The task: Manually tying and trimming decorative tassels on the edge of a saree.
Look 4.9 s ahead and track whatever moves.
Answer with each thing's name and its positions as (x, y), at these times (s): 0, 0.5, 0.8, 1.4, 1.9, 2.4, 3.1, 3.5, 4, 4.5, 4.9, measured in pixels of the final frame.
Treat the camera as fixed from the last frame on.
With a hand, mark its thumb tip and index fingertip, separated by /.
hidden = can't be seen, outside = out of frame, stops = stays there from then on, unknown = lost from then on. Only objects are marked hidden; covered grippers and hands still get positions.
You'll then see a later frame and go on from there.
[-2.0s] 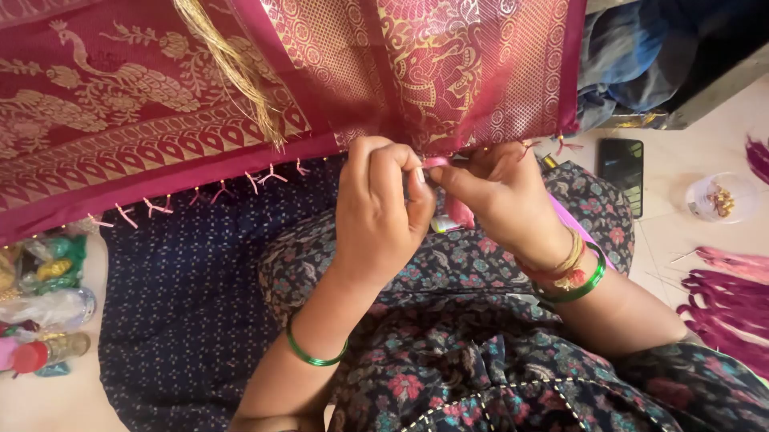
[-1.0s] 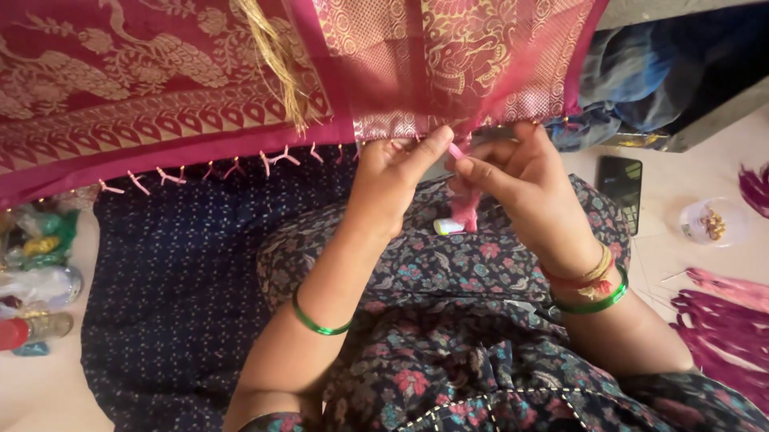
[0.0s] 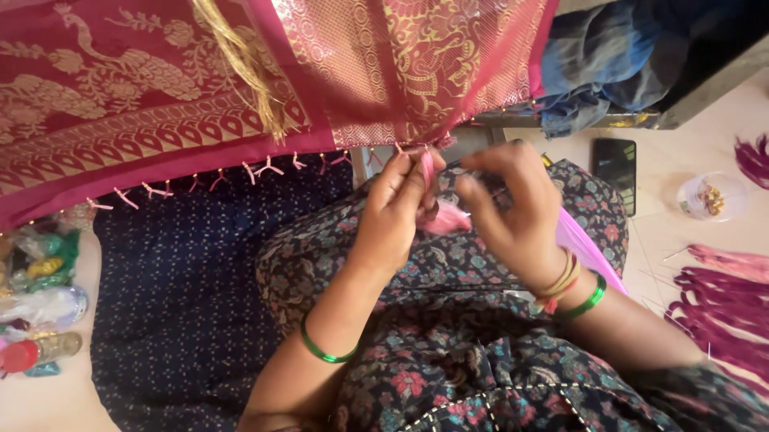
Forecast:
pink silk thread tassel: (437, 206) (442, 193) (452, 184) (448, 188) (431, 182) (444, 205) (447, 199) (450, 194) (452, 199) (445, 199) (447, 205)
pink plastic comb: (586, 250) (586, 250) (586, 250) (577, 234) (559, 180) (521, 156) (452, 273) stops
magenta saree with gold brocade: (298, 79) (302, 75) (313, 73) (316, 78) (308, 77) (301, 75) (303, 76) (306, 75) (301, 69) (303, 78) (301, 81)
left hand: (423, 161)/(440, 167) (411, 151)/(424, 151) (431, 147)/(451, 146) (424, 138)/(445, 145) (436, 150)/(451, 158) (430, 142)/(444, 149) (436, 169)/(440, 166) (413, 154)/(422, 156) (442, 168)/(448, 162) (432, 161)/(435, 152) (439, 163)/(456, 154)
right hand: (459, 178)/(474, 162) (434, 166)/(427, 172) (502, 191)/(510, 170) (589, 241)/(572, 223) (519, 175)/(491, 189) (524, 160)/(488, 158) (466, 169)/(463, 153) (453, 157)/(439, 171) (468, 135)/(449, 135) (452, 158)/(437, 163) (453, 173)/(439, 174)

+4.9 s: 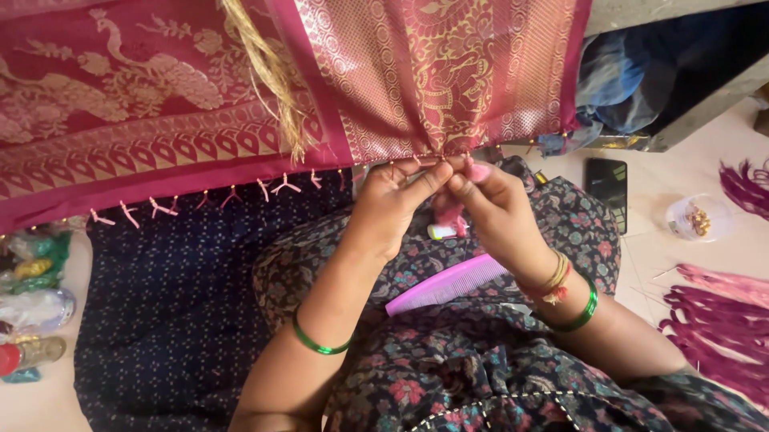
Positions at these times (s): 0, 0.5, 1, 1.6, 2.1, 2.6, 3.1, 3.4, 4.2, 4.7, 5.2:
pink silk thread tassel: (448, 211) (426, 216) (429, 216) (433, 215) (431, 203) (437, 217) (436, 214) (432, 208) (425, 209) (426, 214) (427, 219)
single gold thread strand: hidden hidden hidden (446, 196) (450, 202) (454, 208) (450, 210) (458, 215) hidden hidden (451, 218)
magenta saree with gold brocade: (310, 86) (280, 99) (250, 111) (285, 103) (285, 90) (284, 97) (281, 98) (279, 97) (274, 99) (279, 110) (282, 113)
left hand: (443, 170)/(459, 162) (440, 171)/(442, 166) (441, 168)/(442, 147) (441, 160)/(458, 159) (402, 149)/(420, 146) (431, 164)/(447, 160) (424, 160)/(441, 159) (407, 154)/(425, 152) (408, 159)/(425, 160) (422, 183)/(438, 170) (412, 167)/(429, 167)
right hand: (455, 181)/(441, 182) (461, 175)/(473, 157) (258, 115)/(259, 101) (469, 207)/(468, 200) outside/(761, 190) (467, 219)/(453, 191) (470, 241)/(460, 195) (523, 243)/(519, 226) (733, 197)/(718, 211) (423, 244)/(398, 193) (482, 270)/(464, 217)

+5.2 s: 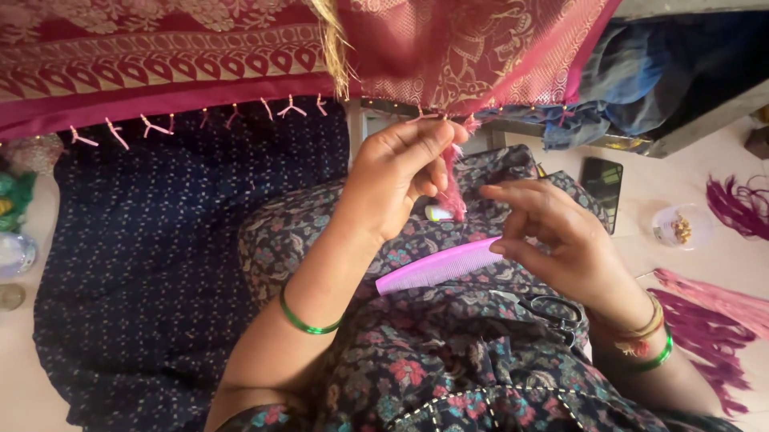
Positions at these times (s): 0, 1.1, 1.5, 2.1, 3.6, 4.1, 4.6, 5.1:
pink silk thread tassel: (449, 190) (434, 191) (420, 197) hidden (419, 182) (419, 179) (414, 184) (410, 188)
single gold thread strand: (475, 192) (451, 130) (445, 127) (436, 124) (447, 152) (439, 149) stops
magenta saree with gold brocade: (310, 53) (293, 40) (277, 48) (275, 46) (290, 31) (286, 22) (285, 15) (302, 18)
left hand: (442, 132)/(457, 135) (449, 154)/(457, 159) (424, 140)/(437, 131) (427, 143)/(427, 147) (425, 147)/(430, 141) (421, 143)/(425, 135) (419, 131)/(427, 108) (422, 151)/(427, 142)
right hand: (498, 248)/(488, 192) (483, 103)/(482, 89) (410, 112)/(391, 95) (445, 93)/(436, 76) (469, 148)/(472, 135) (474, 165)/(459, 158) (443, 103)/(431, 95) (452, 155)/(449, 134)

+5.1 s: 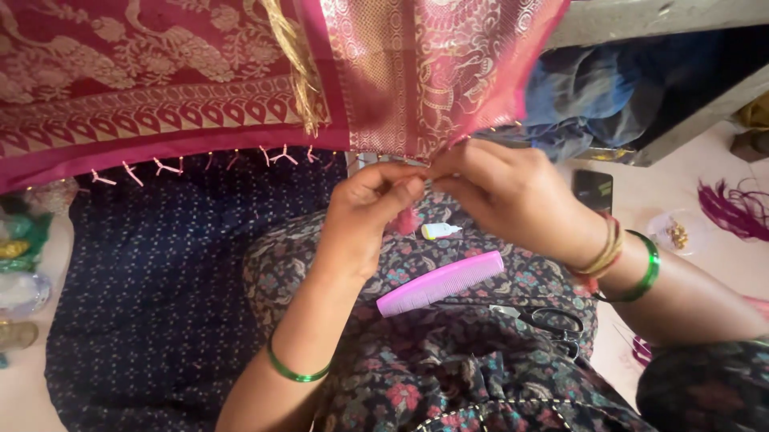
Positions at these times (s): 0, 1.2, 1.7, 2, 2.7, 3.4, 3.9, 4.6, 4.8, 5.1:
pink silk thread tassel: (406, 220) hidden (418, 216) (417, 218) (433, 204) (429, 205) (422, 207) stops
single gold thread strand: (429, 180) (439, 170) (444, 177) (460, 175) (435, 172) (433, 171) (416, 164) (418, 174) (425, 169) (421, 163)
magenta saree with gold brocade: (298, 77) (292, 78) (312, 75) (316, 74) (316, 77) stops
left hand: (415, 184)/(420, 176) (427, 183)/(427, 173) (433, 186)/(433, 173) (434, 181)/(434, 170) (433, 174)/(423, 167) (420, 167)/(412, 174) (372, 149)/(387, 169) (386, 164)/(392, 171) (402, 159)/(409, 168) (394, 155)/(405, 176)
right hand: (441, 189)/(436, 170) (457, 156)/(437, 141) (456, 179)/(458, 168) (485, 172)/(487, 155) (450, 172)/(446, 174) (454, 172)/(449, 172) (452, 172)/(448, 176) stops

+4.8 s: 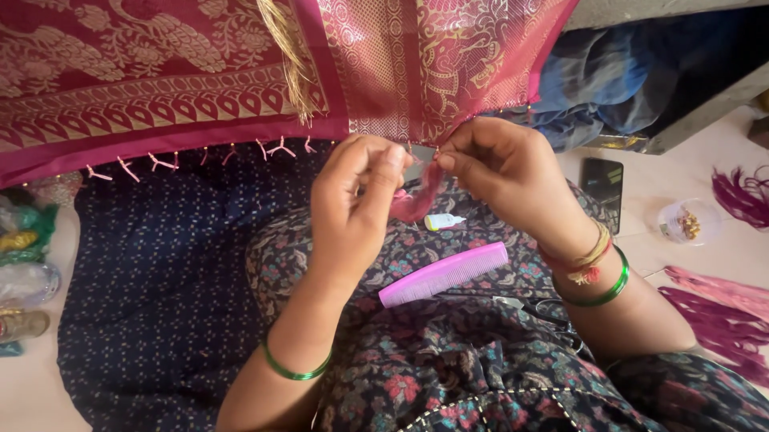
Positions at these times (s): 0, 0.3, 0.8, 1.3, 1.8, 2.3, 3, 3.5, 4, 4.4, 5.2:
pink silk thread tassel: (418, 202) (419, 202) (423, 199) (422, 201) (424, 197) (409, 197) (422, 204) (421, 200) (428, 200) (409, 203) (436, 195)
single gold thread strand: (421, 161) (417, 155) (416, 153) (423, 155) (422, 152) (440, 171) (439, 167) (418, 165) (439, 172) (446, 173) (451, 162)
magenta saree with gold brocade: (303, 72) (305, 69) (308, 68) (306, 69) (310, 67) (311, 67) (313, 66) (304, 70) (311, 66) (310, 69) (326, 62)
left hand: (395, 151)/(404, 160) (388, 146)/(400, 168) (382, 143)/(392, 171) (394, 155)/(413, 176) (402, 150)/(397, 146) (440, 178)/(435, 171) (435, 174)/(433, 169) (421, 169)/(417, 168) (425, 174)/(428, 172) (436, 187)/(431, 184) (424, 162)/(437, 142)
right hand: (443, 165)/(442, 164) (444, 162)/(445, 162) (443, 163)/(444, 161) (444, 161)/(447, 160) (442, 159)/(448, 151) (445, 155)/(453, 148) (463, 168)/(451, 152) (436, 172)/(419, 152) (449, 176)/(450, 154) (450, 146)/(451, 144) (466, 176)/(467, 173)

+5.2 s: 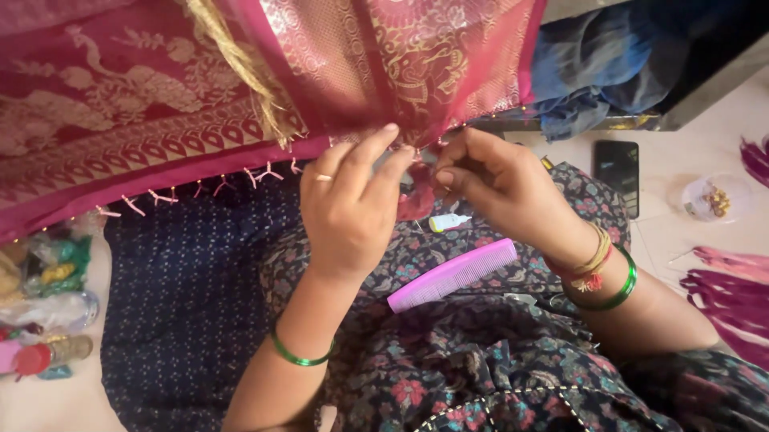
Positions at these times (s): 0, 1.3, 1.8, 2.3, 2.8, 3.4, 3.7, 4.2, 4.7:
pink silk thread tassel: (417, 198) (420, 200) (408, 201) (405, 201) (402, 202) (402, 199) (411, 204) (412, 201) (408, 196)
single gold thread strand: (425, 164) (418, 172) (417, 169) (421, 174) (396, 170) (405, 168) (419, 178) (417, 181) (419, 169)
magenta saree with gold brocade: (288, 82) (287, 88) (284, 84) (278, 87) (278, 86) (273, 87) (284, 87) stops
left hand: (397, 168)/(407, 148) (404, 172)/(396, 173) (395, 170)/(389, 173) (418, 176)/(414, 171) (394, 173)/(396, 171) (399, 183)/(394, 176) (416, 189)/(409, 182) (417, 190)/(409, 182) (395, 171)/(382, 174)
right hand: (444, 177)/(446, 174) (456, 177)/(452, 177) (448, 170)/(451, 170) (447, 164)/(421, 154) (411, 170)/(401, 160) (434, 166)/(420, 154) (436, 178)/(425, 168) (422, 207)/(421, 172) (451, 167)/(448, 164)

